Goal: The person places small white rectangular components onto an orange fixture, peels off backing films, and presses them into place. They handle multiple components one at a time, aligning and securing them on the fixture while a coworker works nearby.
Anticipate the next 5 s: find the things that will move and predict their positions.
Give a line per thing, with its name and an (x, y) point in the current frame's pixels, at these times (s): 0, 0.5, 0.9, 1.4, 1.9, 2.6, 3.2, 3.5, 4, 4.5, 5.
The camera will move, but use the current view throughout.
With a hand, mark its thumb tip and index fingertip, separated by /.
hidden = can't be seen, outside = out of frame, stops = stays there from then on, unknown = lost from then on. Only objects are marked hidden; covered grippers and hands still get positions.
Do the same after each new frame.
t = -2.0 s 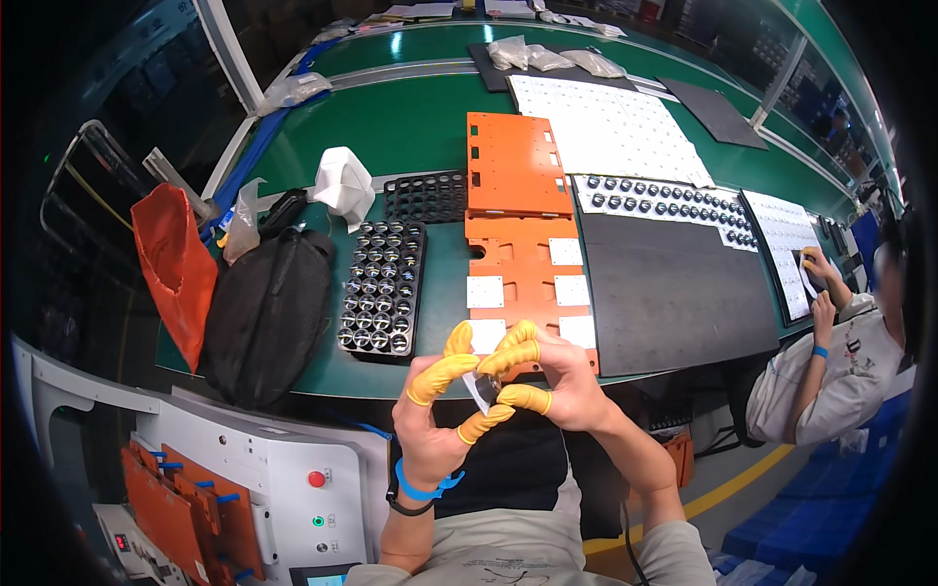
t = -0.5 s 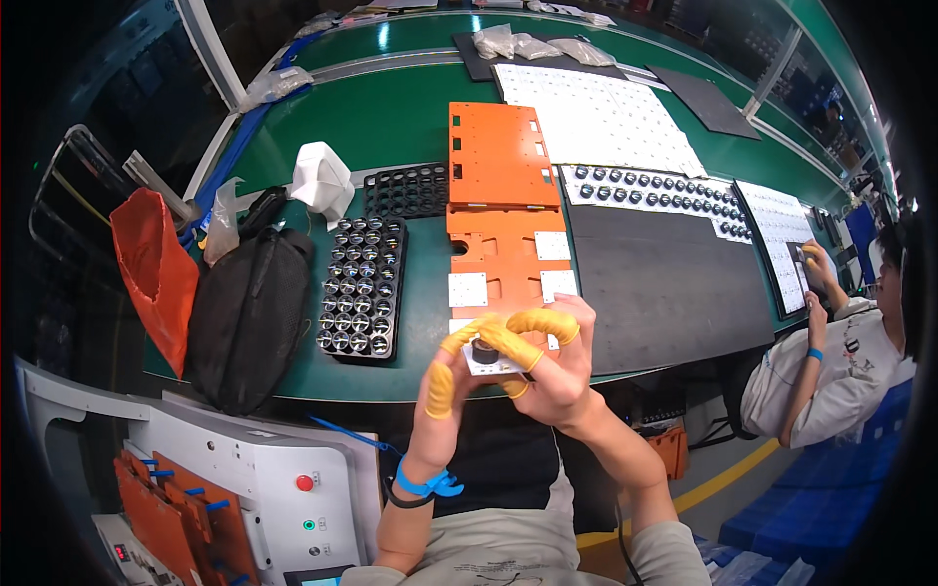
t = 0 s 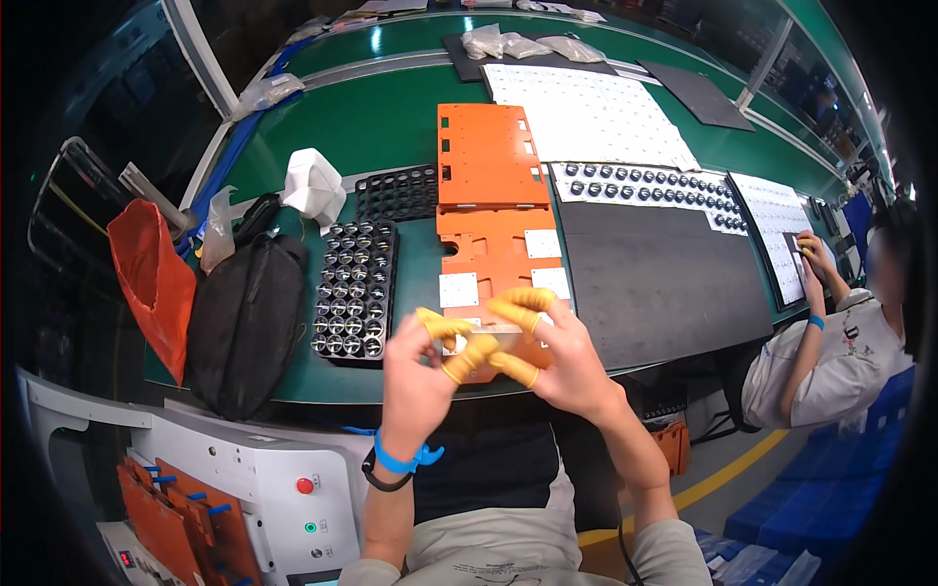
white square plate with black lens: (481, 338) (448, 247) (453, 247) (454, 248) (455, 247) (455, 247) hidden hidden hidden hidden hidden
orange hinged fixture: (494, 234) (494, 234) (494, 234) (494, 234) (494, 234) (495, 228) (493, 290) (493, 290) (511, 297) (497, 381) (219, 551)
left hand: (487, 345)/(467, 328) (438, 236)/(417, 251) (444, 241)/(423, 261) (445, 243)/(426, 262) (431, 253)/(428, 262) (445, 243)/(427, 258) (438, 416)/(381, 362) (447, 406)/(418, 374) (494, 386)/(450, 365) (441, 515)/(401, 463) outside
right hand: (499, 358)/(495, 308) (495, 373)/(494, 331) (508, 371)/(504, 329) (494, 377)/(490, 335) (522, 232)/(525, 199) (524, 167)/(564, 134) (524, 391)/(525, 360) (537, 334)/(568, 285) (573, 295)/(557, 281) (604, 457)/(600, 371) outside/(278, 532)

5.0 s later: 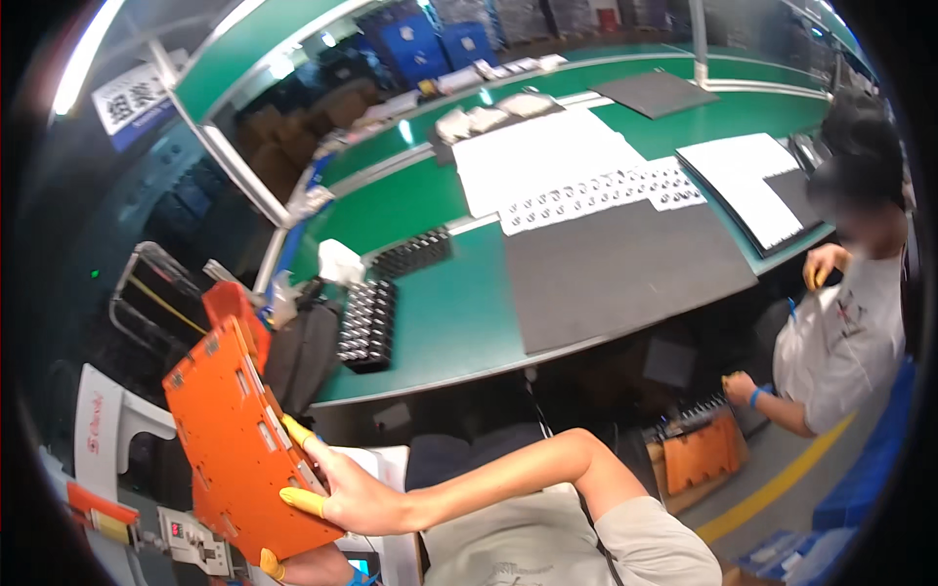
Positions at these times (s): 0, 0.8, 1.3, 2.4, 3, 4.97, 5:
orange hinged fixture: (246, 444) (265, 572) (269, 519) (431, 361) (464, 326) (452, 315) (452, 315)
left hand: (251, 556)/(217, 509) outside (300, 576)/(282, 557) (384, 465)/(428, 426) (450, 397)/(436, 382) (458, 392)/(429, 377) (459, 391)/(430, 378)
right hand: (282, 493)/(277, 415) (293, 567)/(287, 560) (302, 535)/(292, 499) (481, 407)/(476, 357) (496, 363)/(511, 329) (478, 376)/(463, 337) (480, 372)/(466, 332)

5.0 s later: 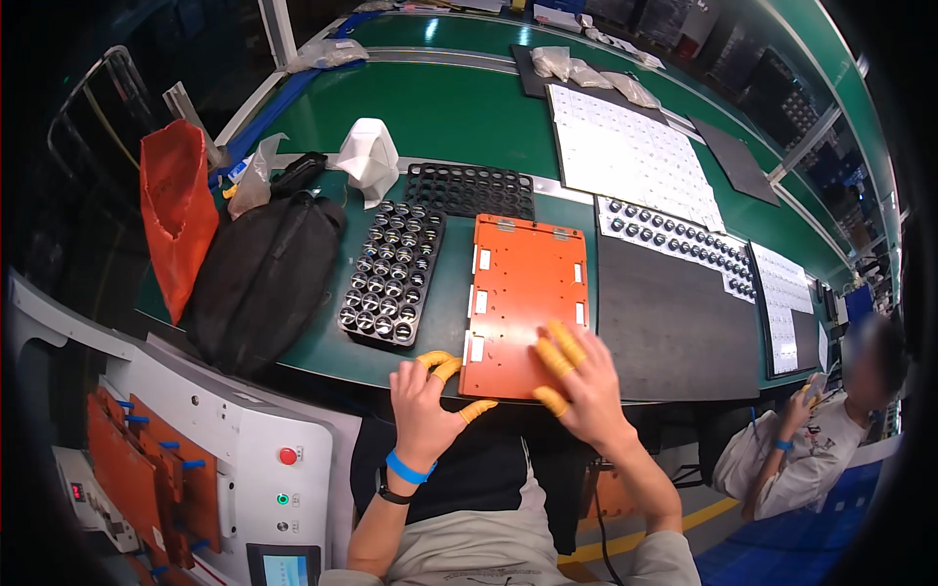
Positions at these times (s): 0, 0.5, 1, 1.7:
orange hinged fixture: (526, 306) (531, 313) (551, 331) (229, 569)
left hand: (492, 400)/(457, 370) (501, 406)/(464, 377) (484, 438)/(464, 391) outside
right hand: (535, 391)/(544, 341) (583, 346)/(594, 315) (595, 388)/(576, 356) outside/(292, 583)

